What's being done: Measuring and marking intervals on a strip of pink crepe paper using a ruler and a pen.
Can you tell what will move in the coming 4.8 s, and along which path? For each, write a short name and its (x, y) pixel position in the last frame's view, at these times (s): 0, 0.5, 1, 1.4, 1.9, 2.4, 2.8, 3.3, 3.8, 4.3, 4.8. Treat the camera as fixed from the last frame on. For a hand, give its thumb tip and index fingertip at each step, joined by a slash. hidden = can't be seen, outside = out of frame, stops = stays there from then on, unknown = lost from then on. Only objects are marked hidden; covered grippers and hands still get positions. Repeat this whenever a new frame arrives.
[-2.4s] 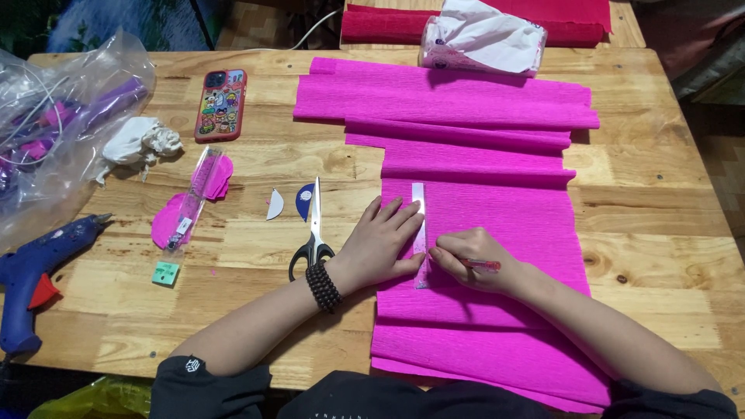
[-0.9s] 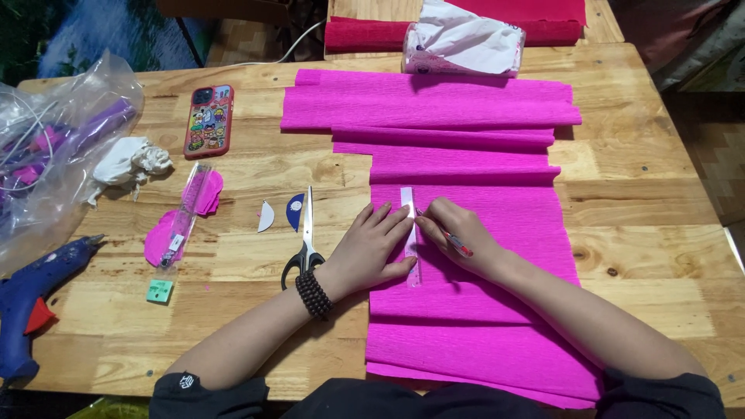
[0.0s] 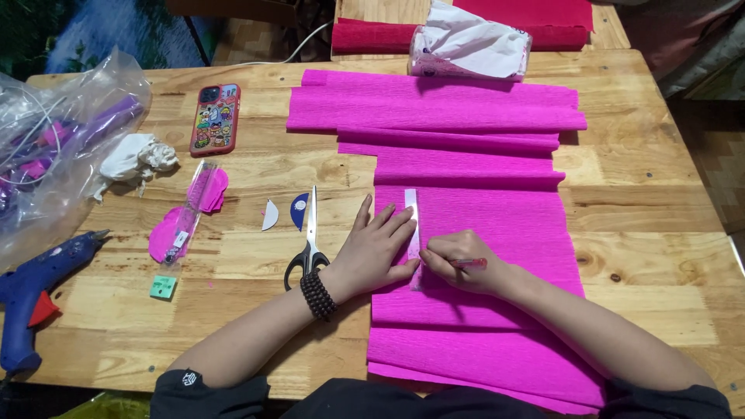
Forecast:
red pen: (464, 263) (451, 188) (457, 216) (462, 217) (460, 221) (480, 226) (470, 253) (472, 252) (469, 199) (464, 206) (459, 218)
clear ruler with cartoon print: (413, 239) (412, 237) (412, 239) (412, 239) (413, 240) (412, 241) (400, 248) (409, 247) (409, 239) stops
left hand: (417, 263)/(415, 224) (416, 264)/(415, 223) (416, 263)/(413, 225) (417, 263)/(414, 224) (416, 264)/(414, 225) (416, 264)/(414, 226) (402, 264)/(403, 217) (413, 269)/(411, 221) stops
right hand: (423, 251)/(441, 269) (421, 185)/(427, 215) (426, 199)/(434, 218) (438, 198)/(440, 216) (433, 201)/(439, 221) (447, 207)/(439, 227) (442, 263)/(444, 234) (445, 272)/(445, 235) (432, 193)/(438, 195) (430, 199)/(436, 205) (425, 205)/(432, 211)

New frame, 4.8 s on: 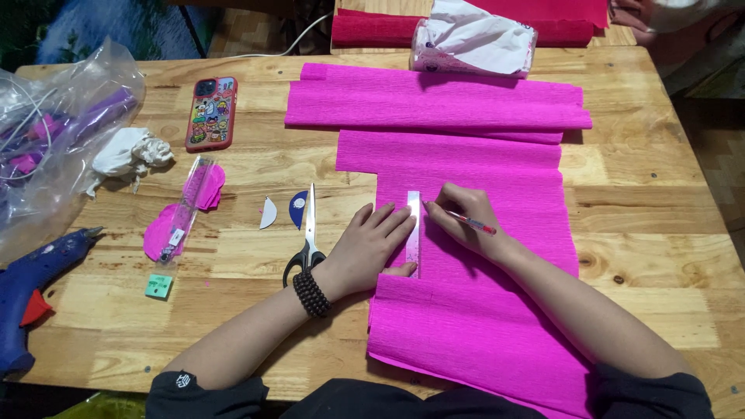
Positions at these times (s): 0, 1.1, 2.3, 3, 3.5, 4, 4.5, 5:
red pen: (463, 219) (459, 201) (456, 250) (453, 228) (463, 247) (456, 229) (460, 226) (463, 225)
clear ruler with cartoon print: (413, 239) (413, 238) (412, 237) (399, 241) (415, 245) (379, 227) (426, 222) (426, 216)
left hand: (414, 266)/(416, 220) (414, 266)/(415, 221) (409, 269)/(415, 220) (403, 265)/(398, 217) (420, 268)/(414, 219) (385, 236)/(367, 194) (420, 269)/(406, 219) (418, 274)/(403, 226)
right hand: (428, 204)/(436, 211) (421, 200)/(432, 226) (416, 236)/(433, 253) (434, 216)/(433, 200) (437, 255)/(439, 224) (438, 217)/(435, 201) (442, 211)/(442, 199) (446, 212)/(444, 199)

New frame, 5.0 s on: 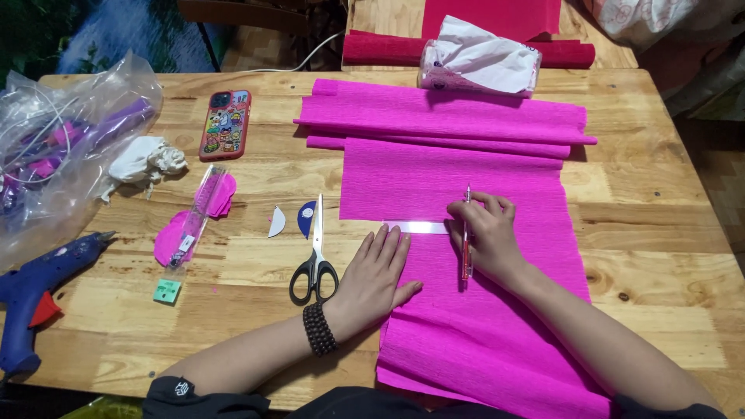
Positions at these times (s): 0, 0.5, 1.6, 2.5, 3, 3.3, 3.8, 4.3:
left hand: (422, 285)/(408, 238) (422, 287)/(409, 240) (420, 275)/(409, 235) (414, 266)/(408, 235) (414, 266)/(407, 235) (414, 266)/(407, 235) (414, 265)/(406, 235) (416, 259)/(412, 227)

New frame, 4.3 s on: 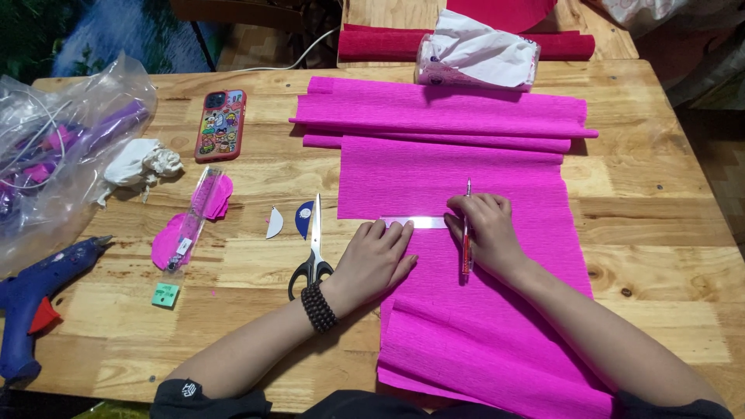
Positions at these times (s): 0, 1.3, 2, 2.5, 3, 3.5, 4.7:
red pen: (467, 232) (479, 198) (473, 201) (471, 201) (471, 201) (471, 199) (467, 242)
clear ruler with cartoon print: (428, 222) (429, 222) (426, 221) (426, 221) (426, 221) (425, 221) (406, 211)
left hand: (415, 258)/(410, 226) (416, 254)/(413, 224) (415, 254)/(412, 224) (415, 254)/(411, 223) (414, 253)/(411, 223) (414, 253)/(411, 223) (397, 224)/(386, 199)
right hand: (448, 220)/(448, 206) (449, 183)/(442, 198) (440, 187)/(440, 213) (441, 187)/(439, 211) (440, 189)/(438, 212) (440, 189)/(439, 212) (433, 265)/(448, 215)

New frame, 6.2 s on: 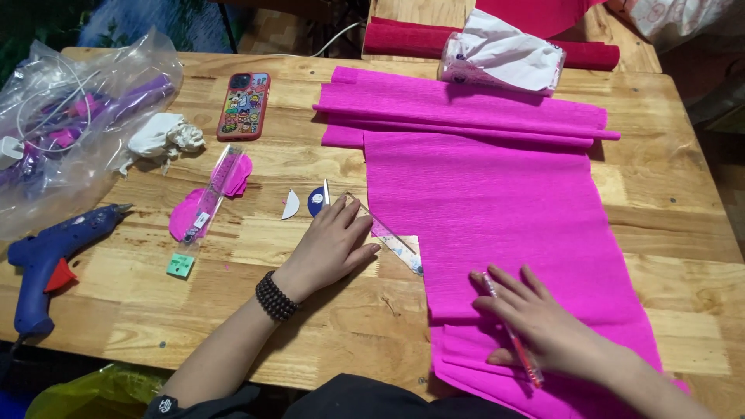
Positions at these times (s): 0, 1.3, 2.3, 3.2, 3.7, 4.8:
red pen: (512, 331) (509, 254) (478, 253) (479, 252) (477, 252) (484, 198)
clear ruler with cartoon print: (387, 236) (454, 221) (445, 219) (447, 219) (446, 219) (430, 224)
large pink crepe paper sheet: (506, 227) (531, 211) stops
left hand: (377, 248)/(371, 224) (413, 241)/(418, 229) (412, 278)/(424, 249) (410, 276)/(422, 249) (412, 275)/(423, 250) (411, 258)/(426, 236)
right hand: (483, 365)/(470, 306) (493, 259)/(478, 231) (460, 241)/(457, 223) (462, 239)/(459, 225) (463, 239)/(458, 223) (441, 199)/(449, 204)

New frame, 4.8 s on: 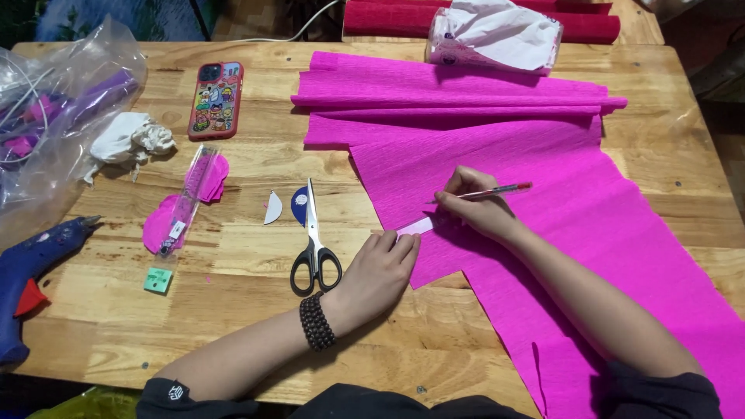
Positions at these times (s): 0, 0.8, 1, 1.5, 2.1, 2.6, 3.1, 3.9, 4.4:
red pen: (481, 193) (478, 198) (477, 197) (476, 195) (518, 195) (512, 288) (475, 273) (464, 247) (482, 220)
clear ruler with cartoon print: (424, 225) (423, 224) (422, 224) (422, 223) (442, 214) (415, 227) (382, 264) (418, 290) (419, 285)
large pink crepe paper sheet: (530, 209) (530, 209) (530, 209) (530, 209) (530, 209) (529, 220) (519, 218) (524, 229) (521, 229)
left hand: (405, 262)/(419, 238) (404, 260)/(419, 238) (404, 260)/(419, 239) (405, 259)/(420, 238) (398, 263)/(415, 234) (368, 225)/(384, 209) (382, 255)/(361, 222) (426, 297)/(413, 245) (427, 292)/(415, 242)
right hand: (434, 196)/(443, 201) (433, 201)/(447, 208) (433, 199)/(446, 205) (434, 199)/(447, 205) (470, 163)/(450, 167) (474, 309)/(469, 245) (453, 325)/(443, 236) (433, 247)/(434, 216) (449, 219)/(447, 219)

